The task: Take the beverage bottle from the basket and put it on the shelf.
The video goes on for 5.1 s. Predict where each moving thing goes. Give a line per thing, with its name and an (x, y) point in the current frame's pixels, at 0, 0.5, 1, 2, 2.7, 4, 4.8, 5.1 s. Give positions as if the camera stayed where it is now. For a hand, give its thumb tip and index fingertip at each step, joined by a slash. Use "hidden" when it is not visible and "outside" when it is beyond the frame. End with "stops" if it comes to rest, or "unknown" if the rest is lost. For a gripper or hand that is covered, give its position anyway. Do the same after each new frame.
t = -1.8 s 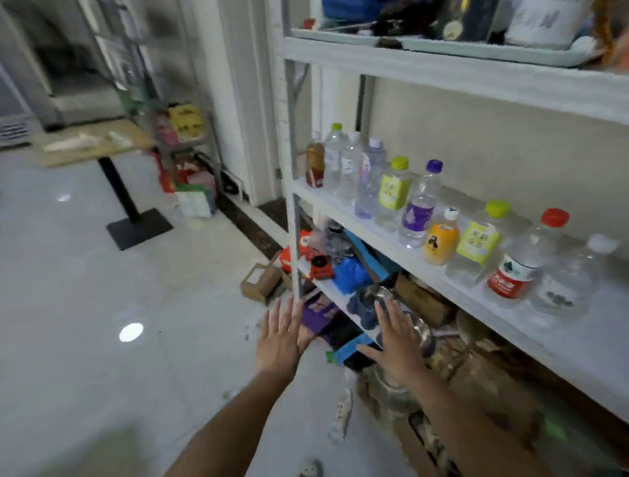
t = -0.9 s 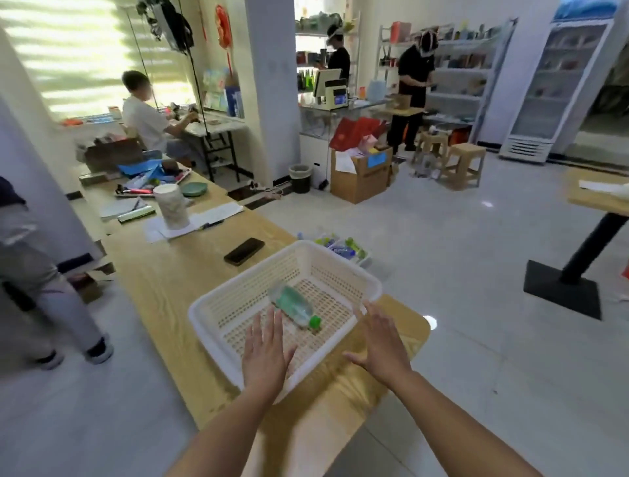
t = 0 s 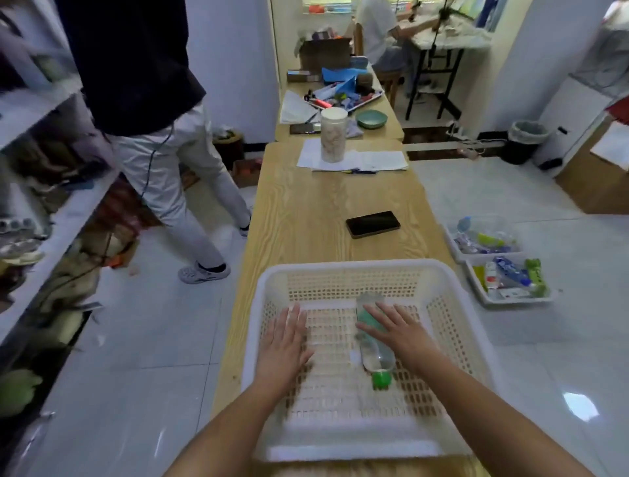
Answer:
clear water bottle with green cap: (374, 342) (378, 341) (390, 358) hidden hidden hidden hidden hidden
left hand: (313, 365)/(302, 326) (310, 342)/(302, 308) (311, 343)/(307, 306) unknown
right hand: (395, 341)/(358, 315) (382, 341)/(359, 322) (383, 379)/(389, 334) unknown

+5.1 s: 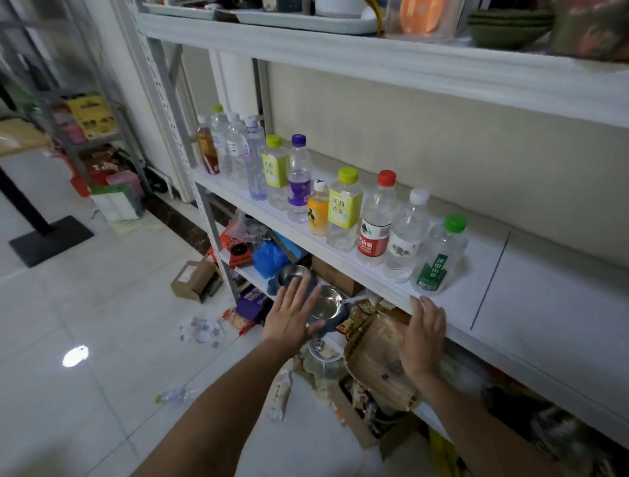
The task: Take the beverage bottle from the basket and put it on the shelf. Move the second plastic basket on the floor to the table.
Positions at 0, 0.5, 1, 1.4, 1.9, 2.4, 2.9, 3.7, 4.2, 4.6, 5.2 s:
left hand: (326, 318)/(318, 280) (179, 344)/(160, 308) outside outside outside outside outside outside outside outside outside
right hand: (384, 322)/(412, 301) (205, 341)/(208, 297) outside outside outside outside outside outside outside outside outside

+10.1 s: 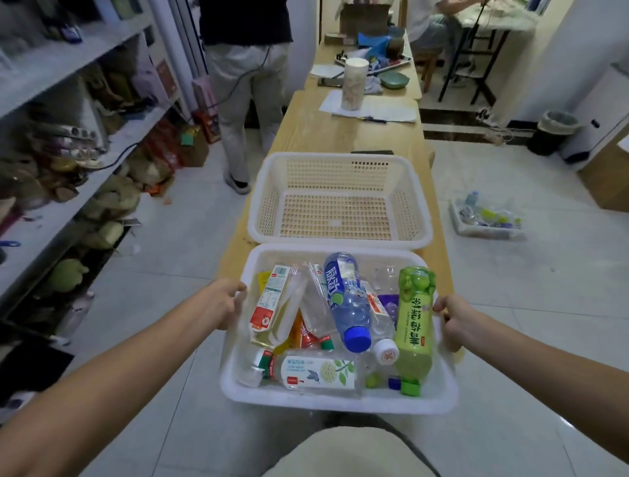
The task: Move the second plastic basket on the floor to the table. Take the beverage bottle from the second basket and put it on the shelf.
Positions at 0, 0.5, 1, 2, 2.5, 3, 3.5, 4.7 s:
large white perforated basket: (339, 202) (342, 145) (334, 144) (334, 144) (334, 144) (334, 144) (334, 144) hidden
white plastic basket of drink bottles: (339, 327) (346, 206) (336, 214) (323, 215) (323, 215) (323, 215) (323, 215) hidden
clear tea bottle with white cap and red-white label: (275, 307) (275, 307) (275, 307) (289, 218) (287, 206) (299, 200) (374, 224) hidden
green plum tea bottle: (415, 327) (415, 327) (415, 327) (396, 237) (410, 233) (390, 222) (446, 280) hidden
left hand: (250, 291)/(248, 300) (277, 202)/(274, 205) (267, 217)/(273, 212) (283, 202)/(316, 204) (278, 210)/(284, 188) (320, 206)/(315, 200) (370, 256)/(388, 238) unknown
right hand: (429, 315)/(432, 314) (418, 217)/(421, 215) (411, 235)/(412, 231) (405, 235)/(382, 224) (434, 245)/(418, 225) (404, 205)/(390, 215) (438, 282)/(440, 272) unknown

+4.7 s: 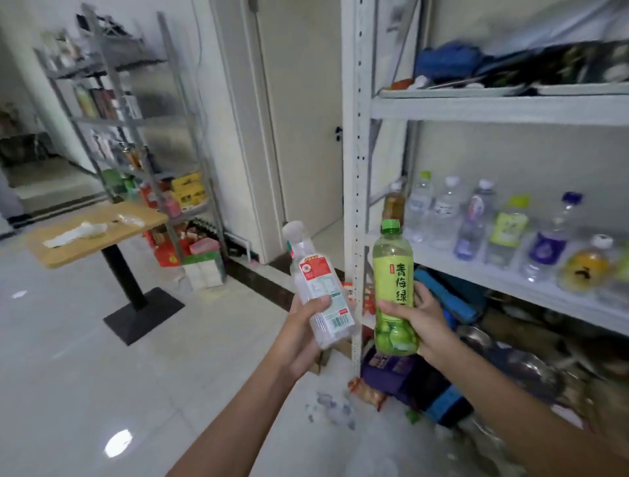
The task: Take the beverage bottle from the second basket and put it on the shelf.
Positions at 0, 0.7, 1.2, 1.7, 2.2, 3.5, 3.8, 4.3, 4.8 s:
clear tea bottle with white cap and red-white label: (318, 288) outside outside outside outside outside outside outside outside
green plum tea bottle: (394, 290) outside outside outside outside outside outside outside outside
left hand: (336, 303)/(331, 282) outside outside outside outside outside outside outside outside
right hand: (377, 307)/(392, 282) outside outside outside outside outside outside outside outside

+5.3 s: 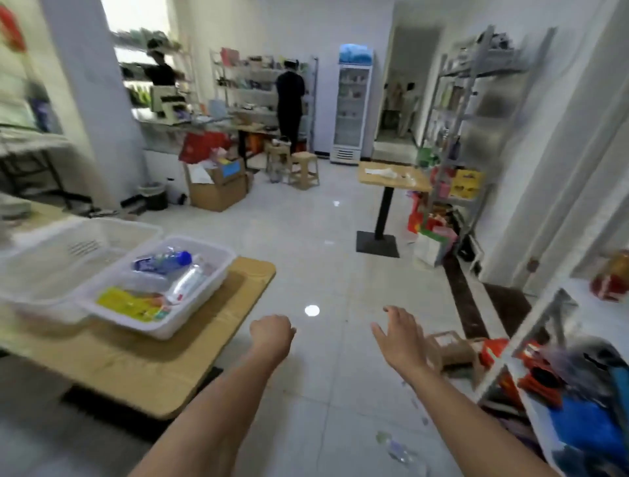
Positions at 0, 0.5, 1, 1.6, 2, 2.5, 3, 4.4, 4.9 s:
yellow pear drink bottle: (128, 304) (128, 304) (128, 304) (128, 304) (132, 305) (129, 297) (94, 254) (140, 224) (188, 202)
blue Mizone drink bottle: (162, 262) (162, 262) (162, 262) (162, 262) (162, 266) (164, 265) (161, 267) (172, 225) (222, 216)
left hand: (293, 326)/(282, 328) (145, 321)/(144, 326) (150, 301)/(142, 297) (107, 301)/(99, 284) (112, 308)/(99, 292) (124, 303)/(89, 301) (83, 262)/(43, 261) (139, 246)/(156, 247) (186, 223)/(199, 228)
right hand: (373, 322)/(385, 307) (223, 277)/(227, 263) (211, 243)/(210, 234) (160, 259)/(133, 259) (154, 267)/(128, 268) (155, 266)/(131, 264) (165, 264)/(140, 259) (175, 236)/(169, 243) (222, 227)/(215, 232)

